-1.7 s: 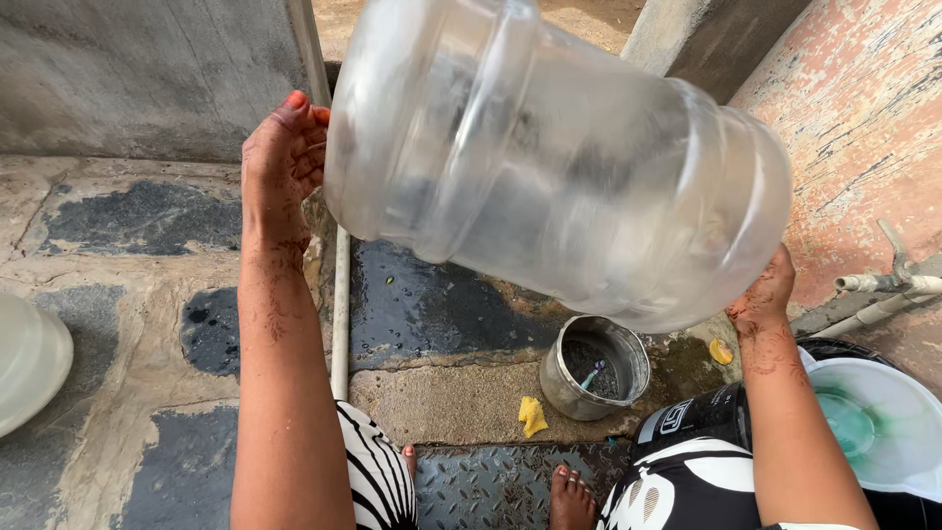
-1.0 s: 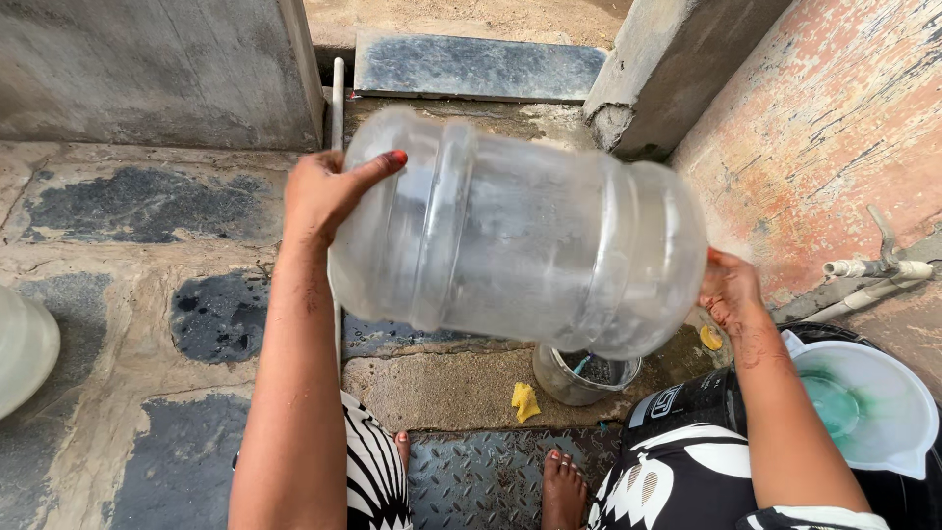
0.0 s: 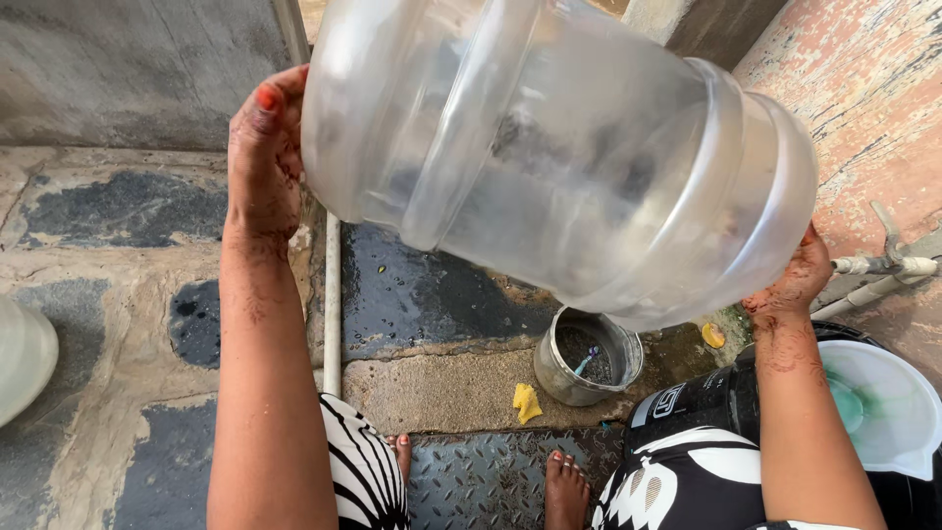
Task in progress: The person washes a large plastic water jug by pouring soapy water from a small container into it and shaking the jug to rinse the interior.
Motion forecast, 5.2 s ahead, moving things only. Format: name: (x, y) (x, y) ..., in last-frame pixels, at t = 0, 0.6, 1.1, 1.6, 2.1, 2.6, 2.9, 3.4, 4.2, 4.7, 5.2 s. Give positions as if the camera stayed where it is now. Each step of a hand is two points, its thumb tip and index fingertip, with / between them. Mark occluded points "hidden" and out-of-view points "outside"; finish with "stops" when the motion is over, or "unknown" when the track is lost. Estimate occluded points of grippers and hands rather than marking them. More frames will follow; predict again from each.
large clear plastic water jug: (556, 150) (531, 212) (517, 248) (509, 261) (537, 287) (517, 281) (517, 289) (506, 226) (517, 152) (511, 213) (516, 238)
left hand: (305, 105)/(328, 79) (379, 160)/(355, 162) (415, 191)/(366, 196) (406, 209)/(367, 222) (425, 216)/(376, 233) (413, 214)/(367, 229) (413, 214)/(365, 229) (354, 115)/(322, 143) (372, 105)/(333, 110) (375, 152)/(340, 167) (404, 155)/(337, 167)
right hand: (764, 225)/(746, 209) (743, 235)/(724, 235) (704, 261)/(691, 270) (692, 271)/(678, 290) (707, 283)/(693, 311) (692, 282)/(677, 310) (693, 285)/(680, 310) (702, 244)/(684, 253) (752, 217)/(705, 218) (717, 237)/(701, 239) (700, 251)/(677, 252)

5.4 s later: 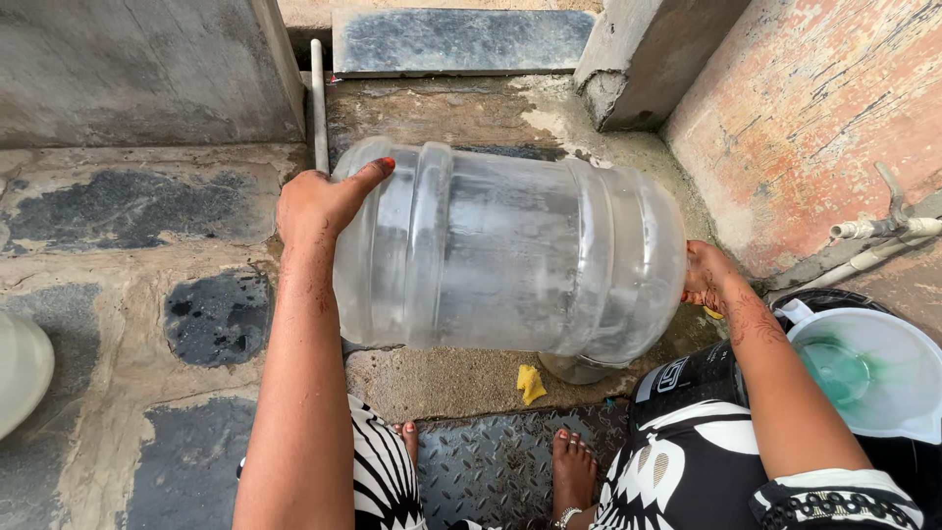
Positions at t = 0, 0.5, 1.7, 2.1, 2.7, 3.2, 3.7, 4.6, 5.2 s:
large clear plastic water jug: (509, 250) (498, 257) (486, 225) (507, 158) (523, 129) (519, 234) (518, 233) (519, 221) (508, 164)
left hand: (388, 169)/(333, 195) (380, 182)/(333, 206) (353, 159)/(304, 167) (327, 124)/(299, 124) (263, 100)/(276, 71) (388, 156)/(331, 175) (395, 169)/(339, 183) (388, 157)/(336, 173) (368, 120)/(334, 122)
right hand: (678, 244)/(656, 253) (678, 254)/(664, 266) (699, 221)/(676, 237) (744, 196)/(711, 193) (766, 193)/(733, 181) (709, 227)/(689, 233) (704, 231)/(683, 250) (722, 224)/(698, 224) (724, 216)/(696, 216)

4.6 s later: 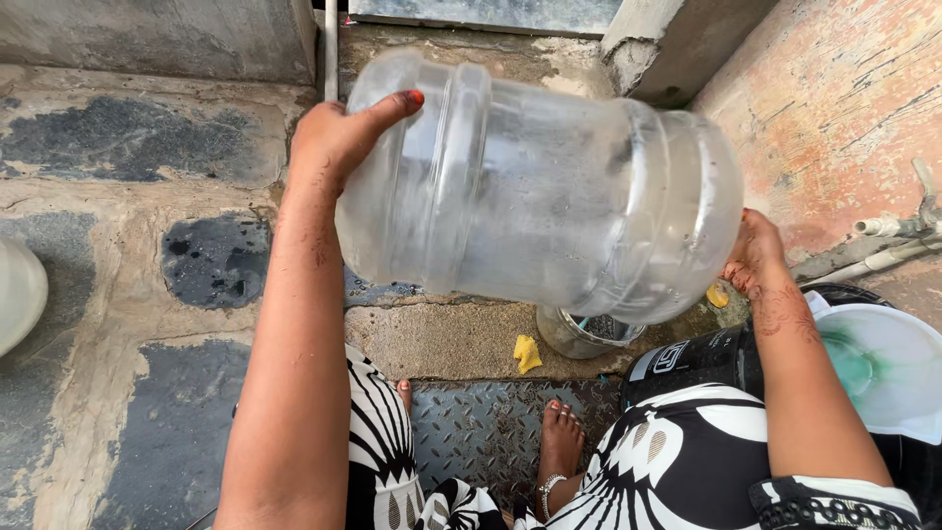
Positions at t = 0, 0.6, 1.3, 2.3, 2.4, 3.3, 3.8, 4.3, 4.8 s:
large clear plastic water jug: (539, 188) (537, 125) (582, 137) (537, 229) (533, 236) (527, 236) (520, 237) (522, 239) (558, 143)
left hand: (413, 104)/(352, 118) (401, 56)/(357, 58) (277, 19)/(337, 57) (432, 137)/(371, 151) (431, 144)/(370, 160) (424, 152)/(364, 165) (416, 154)/(358, 169) (421, 161)/(362, 166) (370, 59)/(363, 56)
right hand: (746, 211)/(719, 209) (750, 202)/(720, 200) (828, 205)/(791, 191) (717, 234)/(697, 256) (712, 239)/(692, 260) (704, 232)/(689, 257) (695, 234)/(683, 257) (696, 228)/(679, 248) (772, 192)/(743, 188)

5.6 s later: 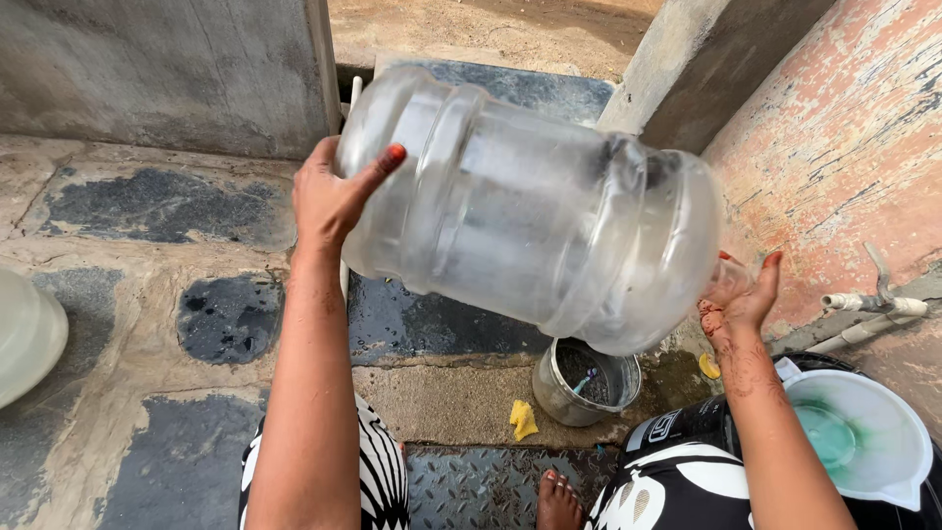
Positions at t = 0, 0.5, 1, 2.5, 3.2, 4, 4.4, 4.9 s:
large clear plastic water jug: (530, 211) (511, 271) (517, 272) (529, 252) (549, 195) (530, 252) (528, 253) (525, 259)
left hand: (396, 159)/(353, 152) (412, 198)/(349, 212) (413, 201)/(356, 215) (401, 165)/(368, 182) (441, 169)/(383, 125) (437, 188)/(385, 195) (432, 188)/(378, 195) (426, 192)/(373, 199)
right hand: (787, 254)/(721, 249) (725, 256)/(685, 278) (732, 253)/(696, 269) (722, 277)/(698, 280) (724, 276)/(702, 271) (709, 291)/(687, 297) (704, 291)/(682, 299) (705, 292)/(689, 292)

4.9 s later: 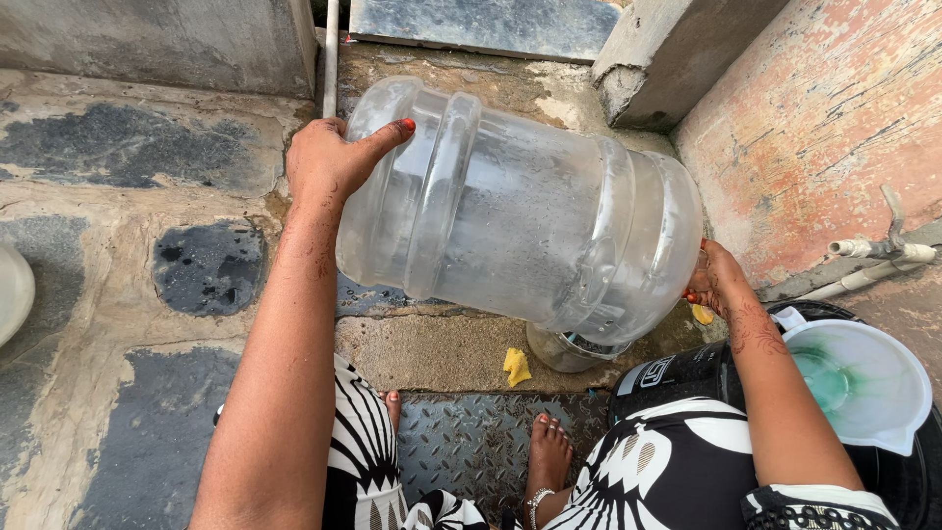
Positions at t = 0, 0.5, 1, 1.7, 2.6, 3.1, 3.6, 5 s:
large clear plastic water jug: (520, 211) (519, 211) (505, 230) (513, 221) (536, 224) (574, 228) (552, 221) (528, 230)
left hand: (408, 135)/(348, 143) (410, 135)/(343, 137) (399, 137)/(339, 148) (386, 119)/(335, 153) (418, 150)/(360, 154) (430, 139)/(377, 151) (422, 147)/(375, 153) (420, 138)/(352, 144)
right hand: (708, 245)/(690, 244) (705, 245)/(686, 251) (692, 249)/(674, 261) (711, 231)/(692, 242) (732, 238)/(713, 252) (793, 229)/(761, 245) (767, 230)/(736, 238) (756, 244)/(731, 256)

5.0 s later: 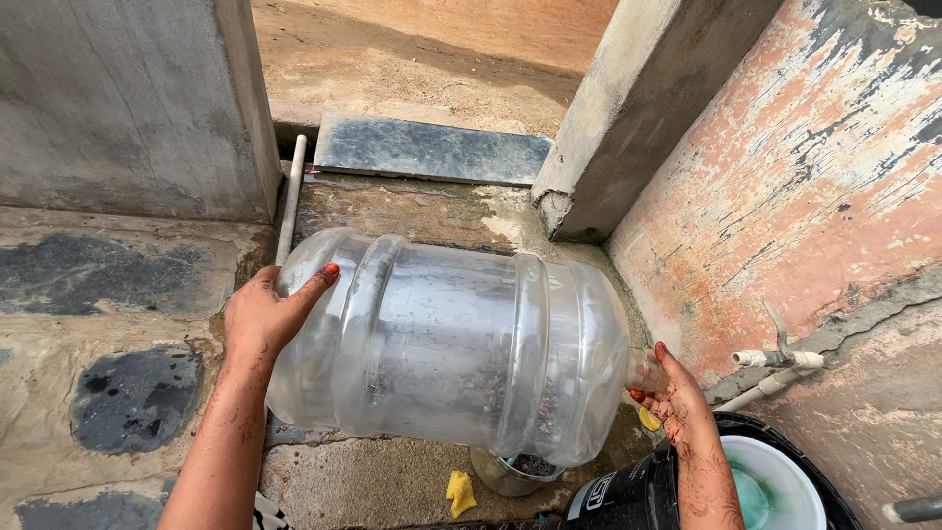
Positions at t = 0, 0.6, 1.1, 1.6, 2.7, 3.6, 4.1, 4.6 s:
large clear plastic water jug: (449, 347) (437, 368) (472, 290) (457, 329) (446, 337) (435, 346) (434, 330) (439, 337)
left hand: (335, 276)/(278, 278) (336, 283)/(280, 287) (289, 223)/(298, 233) (330, 246)/(294, 252) (328, 265)/(278, 267) (332, 265)/(271, 269) (322, 259)/(266, 258) (316, 253)/(247, 250)
right hand: (662, 347)/(647, 357) (619, 359)/(602, 380) (686, 336)/(671, 332) (664, 345)/(635, 362) (646, 353)/(624, 381) (625, 358)/(607, 383) (617, 346)/(598, 362) (623, 352)/(597, 374)

